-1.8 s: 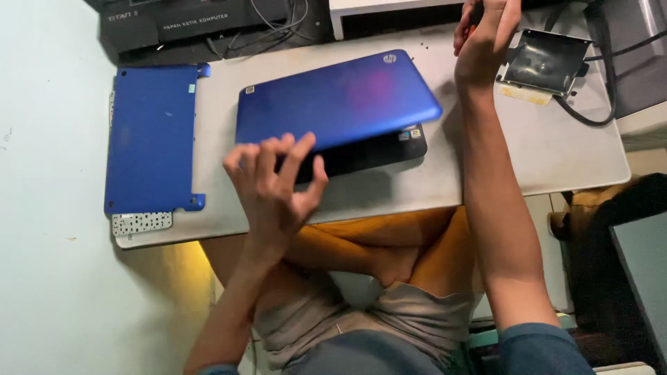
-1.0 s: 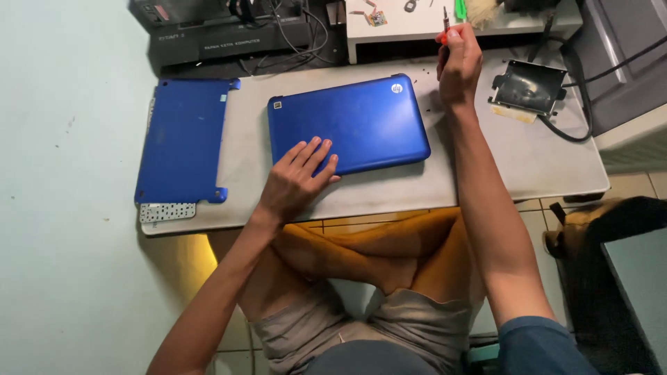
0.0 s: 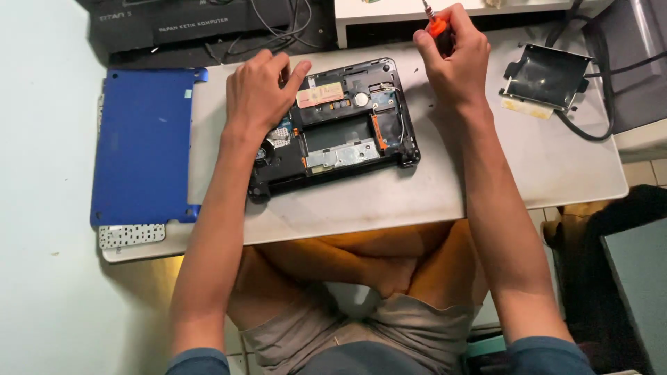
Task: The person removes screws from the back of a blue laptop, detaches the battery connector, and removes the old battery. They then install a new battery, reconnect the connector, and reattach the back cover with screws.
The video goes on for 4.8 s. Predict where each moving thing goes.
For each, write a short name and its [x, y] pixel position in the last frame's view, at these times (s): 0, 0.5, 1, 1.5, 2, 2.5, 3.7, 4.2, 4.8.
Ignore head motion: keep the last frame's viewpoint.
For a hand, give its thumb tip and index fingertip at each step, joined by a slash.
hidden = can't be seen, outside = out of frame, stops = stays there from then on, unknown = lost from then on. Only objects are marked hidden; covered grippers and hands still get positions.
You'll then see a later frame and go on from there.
blue HP laptop: [328, 127] [320, 135] [322, 134] [327, 130] [327, 130] [327, 130] [311, 124] stops
orange and black screwdriver: [440, 28] [402, 68] [392, 15] [392, 25] [388, 30] [431, 29] [393, 85] [386, 98] [396, 91]
small wireless circuit card: outside outside outside [377, 0] outside [405, 19] [368, 88] [370, 94] [370, 93]
left hand: [306, 63]/[281, 85] [315, 77]/[298, 85] [320, 66]/[296, 80] [318, 68]/[294, 80] [318, 68]/[296, 81] [319, 63]/[296, 78] [340, 120]/[353, 78] [345, 122]/[353, 77] [345, 122]/[353, 76]
right hand: [419, 33]/[436, 37] [378, 67]/[395, 77] [380, 6]/outside [386, 20]/[382, 9] [379, 30]/outside [412, 20]/[425, 25] [379, 87]/[389, 89] [377, 92]/[380, 92] [371, 101]/[381, 95]

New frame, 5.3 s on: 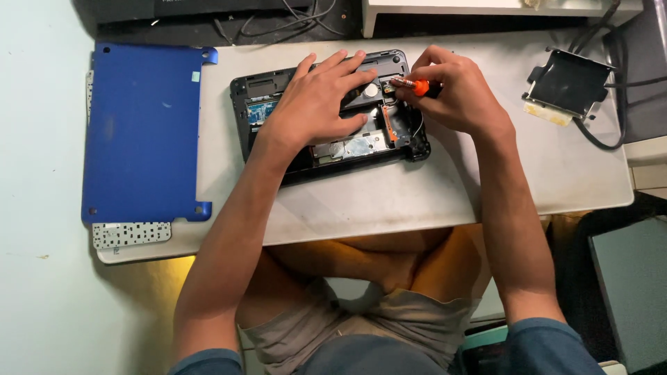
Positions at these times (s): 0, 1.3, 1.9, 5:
orange and black screwdriver: [423, 89] [433, 83] [433, 84] [477, 44]
small wireless circuit card: [392, 89] [401, 103] stops
left hand: [365, 118]/[376, 71] [365, 124]/[381, 103] [366, 124]/[382, 102] unknown
right hand: [397, 96]/[405, 90] [406, 112]/[404, 67] [405, 112]/[403, 67] [464, 40]/[474, 50]

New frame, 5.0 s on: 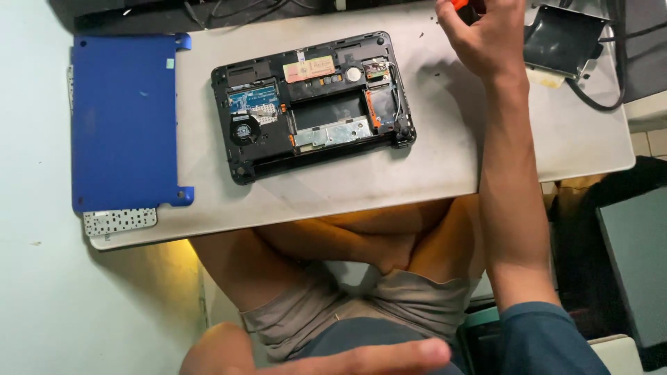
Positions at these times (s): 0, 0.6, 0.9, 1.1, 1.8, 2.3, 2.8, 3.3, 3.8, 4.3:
orange and black screwdriver: [462, 3] outside outside [478, 20] [492, 12] [488, 17] [418, 43] [419, 42] [411, 41] outside
tiny black screw: hidden hidden [441, 22] [441, 22] [441, 22] [441, 22] [364, 54] [362, 52] [357, 45] [408, 32]
right hand: [447, 1]/[458, 10] outside [487, 2]/[478, 6] [498, 8]/[480, 15] outside/[495, 8] [494, 1]/[495, 16] [406, 29]/[425, 39] [407, 28]/[427, 37] [396, 45]/[419, 33] outside

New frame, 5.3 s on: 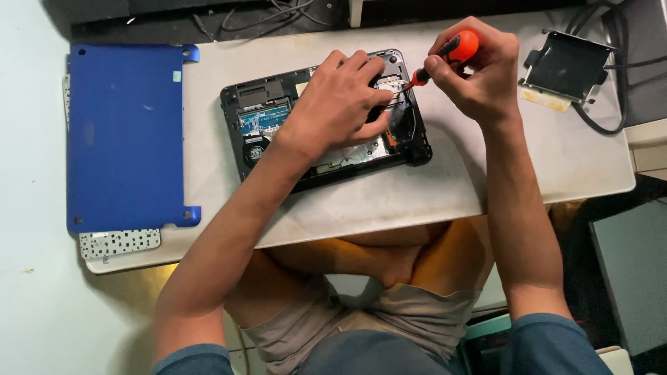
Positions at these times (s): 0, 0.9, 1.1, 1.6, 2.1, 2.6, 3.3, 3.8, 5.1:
blue HP laptop: [325, 124] [325, 125] [325, 125] [325, 125] [325, 125] [325, 125] [324, 124] [325, 123] [331, 138]
orange and black screwdriver: [442, 58] [463, 49] [463, 49] [462, 51] [450, 61] [478, 31] [440, 51] [439, 53] [419, 62]
tiny black screw: [393, 98] [387, 82] [387, 80] [389, 81] [384, 81] [405, 53] [396, 99] [395, 98] hidden
left hand: [388, 111]/[376, 107] [384, 89]/[379, 82] [388, 85]/[381, 83] [387, 89]/[384, 80] [383, 91]/[379, 82] [388, 98]/[386, 67] [390, 111]/[375, 105] [389, 113]/[374, 105] [380, 121]/[388, 84]
right hand: [430, 58]/[437, 57] [461, 50]/[460, 41] [464, 51]/[460, 42] [463, 58]/[459, 44] [449, 67]/[448, 47] [461, 32]/[471, 26] [420, 55]/[431, 52] [420, 57]/[430, 55] [386, 44]/[442, 59]

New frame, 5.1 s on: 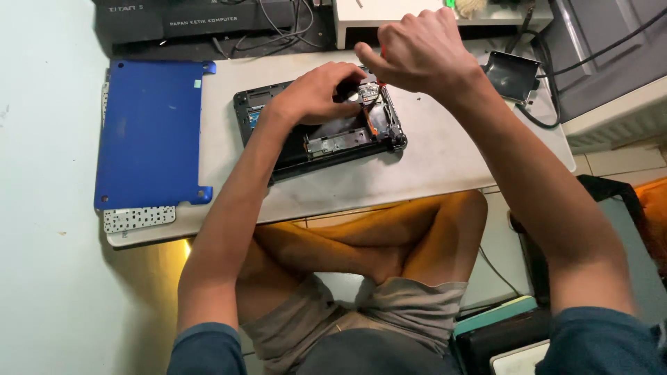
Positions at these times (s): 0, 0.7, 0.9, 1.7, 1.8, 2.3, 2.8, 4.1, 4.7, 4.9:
blue HP laptop: [319, 121] [312, 114] [311, 114] [325, 97] [321, 104] [315, 113] [318, 112] [314, 113] [317, 118] [320, 120]
orange and black screwdriver: [384, 60] [388, 60] [385, 64] [397, 48] [394, 49] [389, 61] [392, 65] [387, 66] [396, 63] [391, 65]
left hand: [358, 109]/[363, 82] [354, 73]/[365, 73] [353, 70]/[363, 72] [384, 63]/[375, 64] [375, 65]/[375, 63] [364, 74]/[370, 67] [362, 74]/[369, 71] [360, 74]/[369, 70] [355, 63]/[359, 62] [349, 63]/[350, 66]
right hand: [358, 47]/[401, 59] [375, 36]/[409, 41] [389, 43]/[399, 33] [381, 42]/[405, 42] [387, 57]/[400, 37] [382, 48]/[394, 43] [383, 53]/[423, 61] [377, 46]/[412, 52] [389, 78]/[397, 53] [384, 77]/[399, 66]

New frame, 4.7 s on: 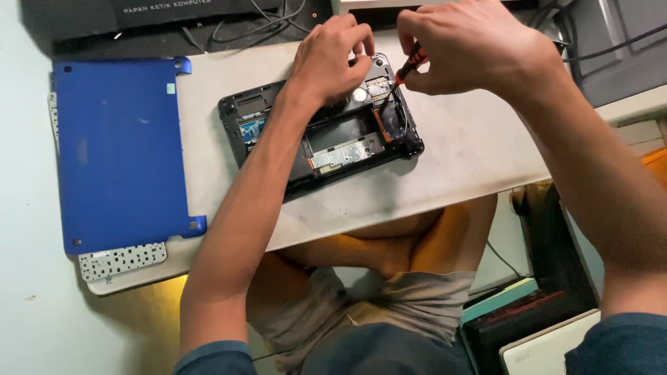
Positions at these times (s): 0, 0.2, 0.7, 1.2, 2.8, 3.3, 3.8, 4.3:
blue HP laptop: [321, 129] [322, 128] [320, 126] [317, 129] [340, 147] [331, 144] [324, 137] [318, 133]
orange and black screwdriver: [413, 60] [408, 64] [409, 58] [489, 7] [456, 34] [458, 32] [462, 38] [466, 44]
left hand: [360, 58]/[365, 56] [352, 56]/[352, 58] [353, 57]/[350, 57] [368, 69]/[352, 60] [406, 118]/[372, 82] [401, 83]/[377, 81] [380, 70]/[356, 74] [358, 54]/[338, 57]
right hand: [406, 80]/[413, 48] [399, 79]/[417, 64] [396, 80]/[419, 69] [477, 2]/[480, 5] [446, 31]/[454, 26] [445, 27]/[453, 23] unknown

